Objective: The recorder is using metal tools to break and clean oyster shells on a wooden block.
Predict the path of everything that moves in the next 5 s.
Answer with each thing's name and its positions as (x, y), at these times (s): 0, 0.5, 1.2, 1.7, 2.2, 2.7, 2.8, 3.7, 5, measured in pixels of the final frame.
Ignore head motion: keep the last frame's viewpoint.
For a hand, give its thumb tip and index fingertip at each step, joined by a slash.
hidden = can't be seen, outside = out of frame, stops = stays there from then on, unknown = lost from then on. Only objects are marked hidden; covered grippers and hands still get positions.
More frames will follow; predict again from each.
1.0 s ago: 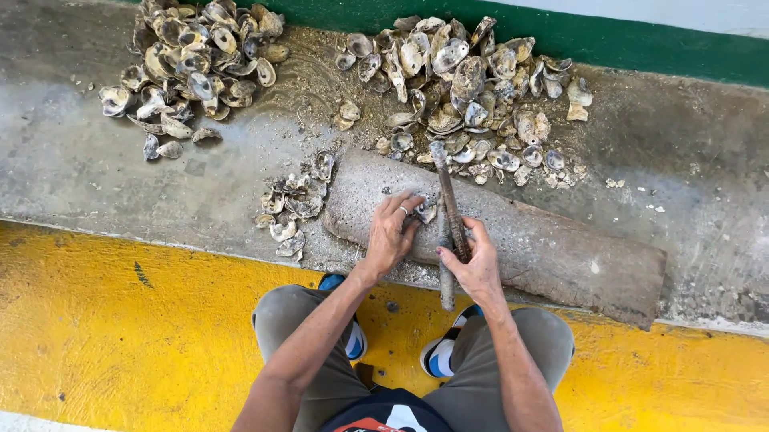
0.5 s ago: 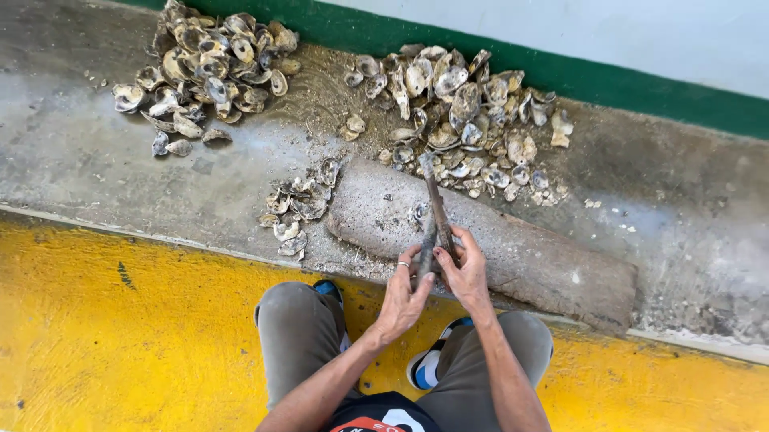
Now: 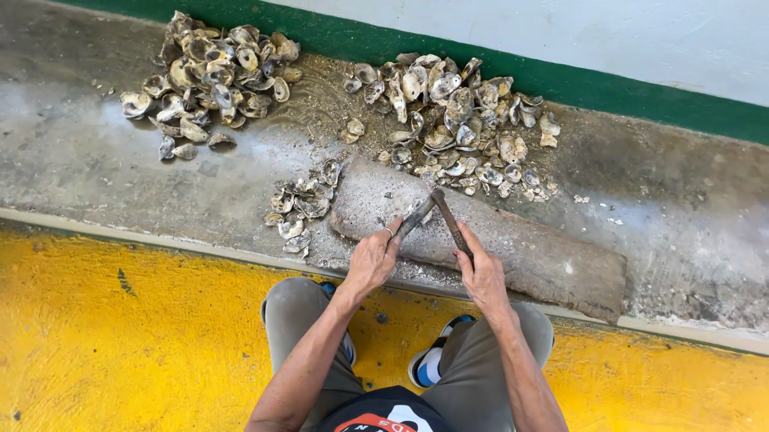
rusty metal rod hammer: (452, 223) (457, 215) (493, 190) (490, 192) (454, 234) (462, 201) (450, 222) (444, 217) (445, 213)
gray metal chisel: (407, 224) (411, 222) (409, 221) (409, 222) (410, 221) (411, 219) (412, 216) (408, 224) (437, 251)
left hand: (396, 240)/(397, 218) (402, 237)/(399, 217) (399, 235)/(398, 215) (399, 236)/(398, 216) (401, 238)/(398, 215) (401, 239)/(398, 217) (400, 240)/(397, 219) (400, 244)/(394, 223) (427, 221)/(418, 224)
right hand: (457, 253)/(462, 222) (468, 256)/(470, 223) (487, 245)/(499, 213) (483, 243)/(495, 210) (452, 274)/(464, 243) (466, 250)/(473, 220) (457, 258)/(458, 229) (452, 253)/(460, 222) (430, 254)/(451, 223)

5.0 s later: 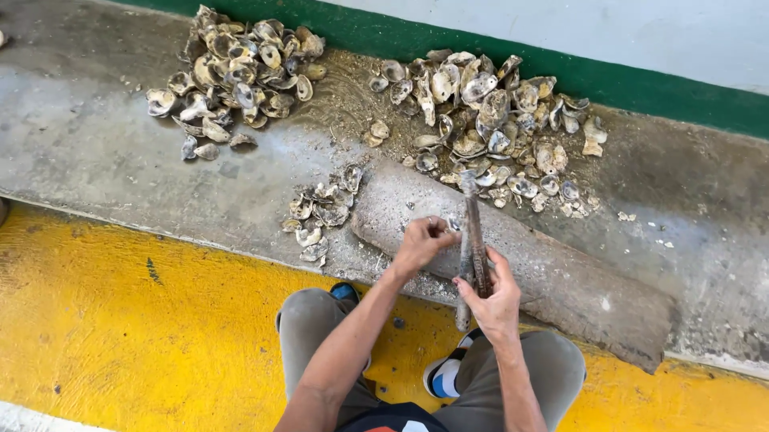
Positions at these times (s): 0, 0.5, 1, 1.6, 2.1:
rusty metal rod hammer: (476, 235) (471, 222) (473, 208) (473, 224) (473, 226)
gray metal chisel: (465, 276) (462, 265) (456, 249) (456, 249) (457, 257)
small oyster shell: (453, 224) (444, 209) (444, 199) (400, 183) (299, 64)
left hand: (456, 238)/(447, 239) (447, 225)/(437, 217) (442, 211)/(431, 208) (392, 191)/(390, 185) (297, 85)/(302, 93)
right hand: (458, 279)/(482, 247) (456, 270)/(479, 236) (449, 257)/(474, 225) (452, 253)/(472, 234) (450, 257)/(474, 236)

